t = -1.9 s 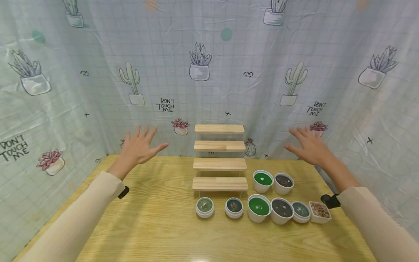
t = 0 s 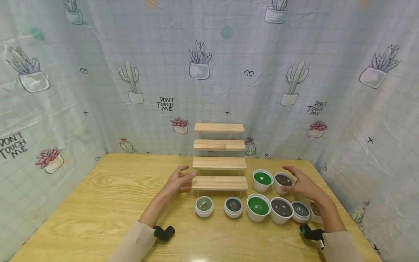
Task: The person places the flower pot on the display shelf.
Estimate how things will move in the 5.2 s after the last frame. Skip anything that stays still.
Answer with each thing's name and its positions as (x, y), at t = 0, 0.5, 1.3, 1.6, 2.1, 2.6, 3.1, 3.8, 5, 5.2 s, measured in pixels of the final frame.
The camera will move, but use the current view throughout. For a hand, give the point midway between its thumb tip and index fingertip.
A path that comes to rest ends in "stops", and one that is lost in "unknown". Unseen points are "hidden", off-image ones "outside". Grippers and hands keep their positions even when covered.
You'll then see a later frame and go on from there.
round white pot with dark filling: (283, 183) (283, 183) (284, 182) (286, 179) (288, 170) (279, 164) (263, 150) (243, 131) (220, 118) (216, 117)
left hand: (189, 171) (197, 181) stops
right hand: (280, 179) (280, 180) (280, 180) (282, 176) (284, 167) (275, 162) (259, 148) (240, 128) (220, 115) (215, 115)

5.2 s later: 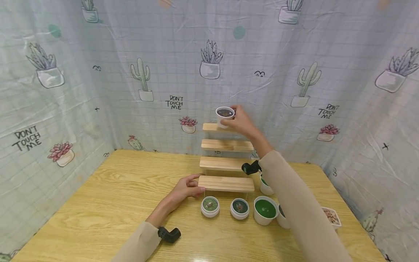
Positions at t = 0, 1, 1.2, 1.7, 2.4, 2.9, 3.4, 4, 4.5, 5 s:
round white pot with dark filling: (225, 117) (217, 119) stops
right hand: (224, 115) (215, 117) (215, 117) (214, 118) (230, 122) (248, 132) (264, 149) (271, 167) (271, 173) (269, 178)

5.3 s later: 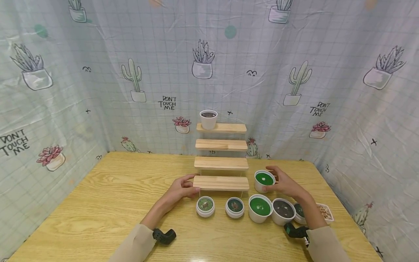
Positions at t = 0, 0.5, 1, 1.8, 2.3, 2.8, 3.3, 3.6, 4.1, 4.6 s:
round white pot with green filling: (264, 181) (265, 182) (265, 182) (268, 176) (267, 170) (266, 166) (257, 155) (249, 146) (242, 135) (237, 125)
right hand: (263, 178) (263, 180) (262, 180) (264, 173) (264, 166) (262, 164) (254, 153) (247, 145) (240, 132) (235, 122)

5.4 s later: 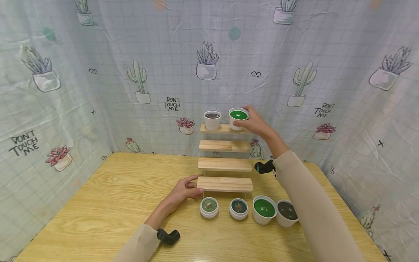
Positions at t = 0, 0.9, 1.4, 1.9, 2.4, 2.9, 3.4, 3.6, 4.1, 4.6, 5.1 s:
right hand: (237, 115) (235, 117) (235, 117) (236, 119) (242, 122) (250, 130) (270, 145) (278, 152) (296, 166) (307, 176) (318, 197)

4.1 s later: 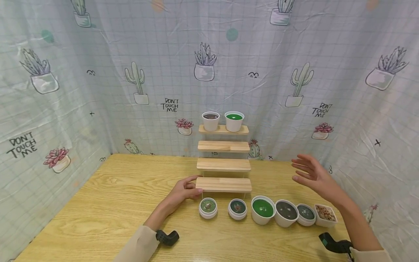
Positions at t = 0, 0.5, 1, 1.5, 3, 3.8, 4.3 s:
square white pot with pebbles: (325, 215) (325, 215) (325, 215) (325, 216) (321, 206) (319, 194) (316, 188)
right hand: (294, 166) (305, 176) (316, 196) (322, 210) (321, 204) (317, 191) (312, 186)

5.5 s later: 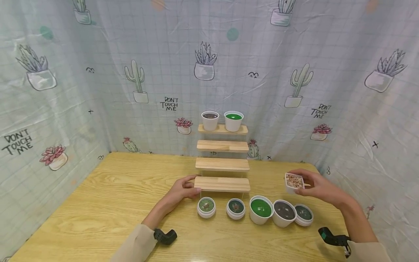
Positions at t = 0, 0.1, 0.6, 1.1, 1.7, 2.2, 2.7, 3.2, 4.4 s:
square white pot with pebbles: (295, 183) (292, 181) (281, 173) (269, 163) (255, 153) (247, 147) (239, 142) (230, 138) (215, 136)
right hand: (290, 182) (288, 181) (276, 172) (265, 163) (252, 154) (243, 146) (235, 142) (226, 138) (212, 136)

